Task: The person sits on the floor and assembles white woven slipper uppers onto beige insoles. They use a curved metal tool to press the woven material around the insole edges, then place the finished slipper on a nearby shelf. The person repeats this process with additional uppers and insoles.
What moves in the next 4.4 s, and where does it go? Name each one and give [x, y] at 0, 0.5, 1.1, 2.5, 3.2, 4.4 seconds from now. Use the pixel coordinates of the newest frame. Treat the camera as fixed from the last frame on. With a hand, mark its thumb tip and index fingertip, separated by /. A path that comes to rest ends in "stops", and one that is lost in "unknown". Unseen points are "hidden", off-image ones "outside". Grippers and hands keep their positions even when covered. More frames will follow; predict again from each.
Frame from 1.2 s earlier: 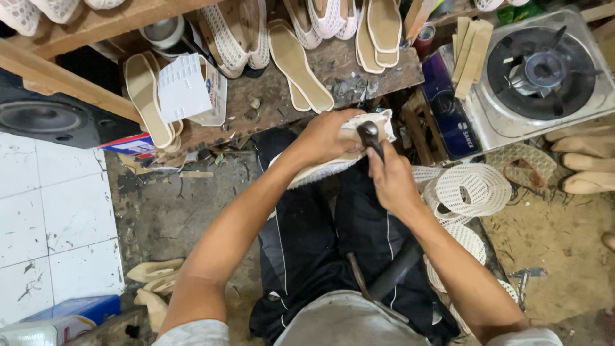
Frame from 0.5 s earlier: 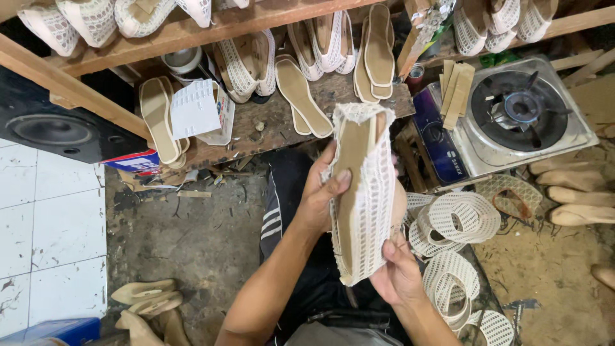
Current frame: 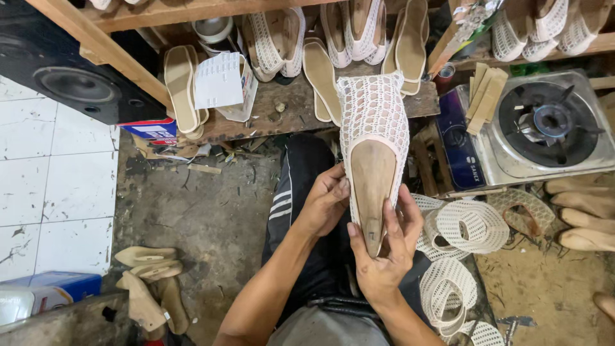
white woven slipper on a wooden last: [373, 159] [322, 171] [365, 164] [356, 178] [355, 177] [348, 179]
dark metal pincers: [343, 306] [343, 306] [342, 276] [408, 158] [415, 158] [410, 172]
left hand: [346, 184]/[362, 163] [315, 143]/[322, 124] [385, 157]/[391, 122] [374, 151]/[383, 131] [380, 146]/[387, 129] [383, 143]/[385, 135]
right hand: [353, 225]/[384, 199] [357, 230]/[332, 229] [306, 321]/[317, 308] [406, 183]/[409, 173] [396, 178]/[409, 173] [392, 174]/[389, 178]

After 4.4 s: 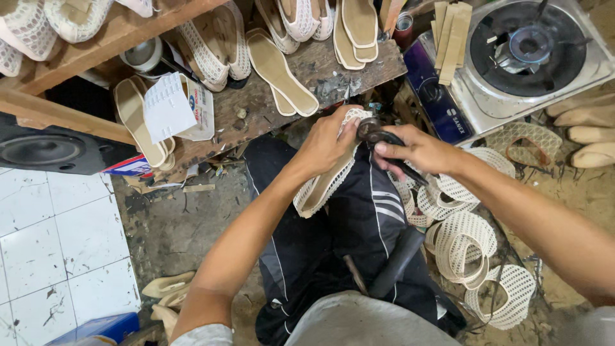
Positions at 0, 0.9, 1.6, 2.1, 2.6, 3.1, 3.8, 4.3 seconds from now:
white woven slipper on a wooden last: [332, 165] [331, 195] [337, 201] [339, 202] [338, 203] [338, 204] [329, 214] [349, 170]
dark metal pincers: [386, 146] [339, 279] stops
curved metal hammer tool with black handle: [390, 269] [423, 279] [353, 162] [351, 180] [340, 187] [335, 176] [315, 86] [306, 79]
left hand: [356, 120]/[357, 110] [324, 162]/[324, 137] [338, 171]/[332, 145] [338, 168]/[330, 139] [290, 145]/[333, 137] [290, 150]/[331, 139] [318, 192]/[323, 169] [294, 165]/[322, 145]
right hand: [374, 149]/[373, 152] [457, 269]/[440, 255] [361, 178]/[370, 175] [354, 185]/[363, 174] [357, 197]/[363, 187] [352, 196]/[361, 185] [350, 123]/[350, 102] [349, 249]/[369, 195]

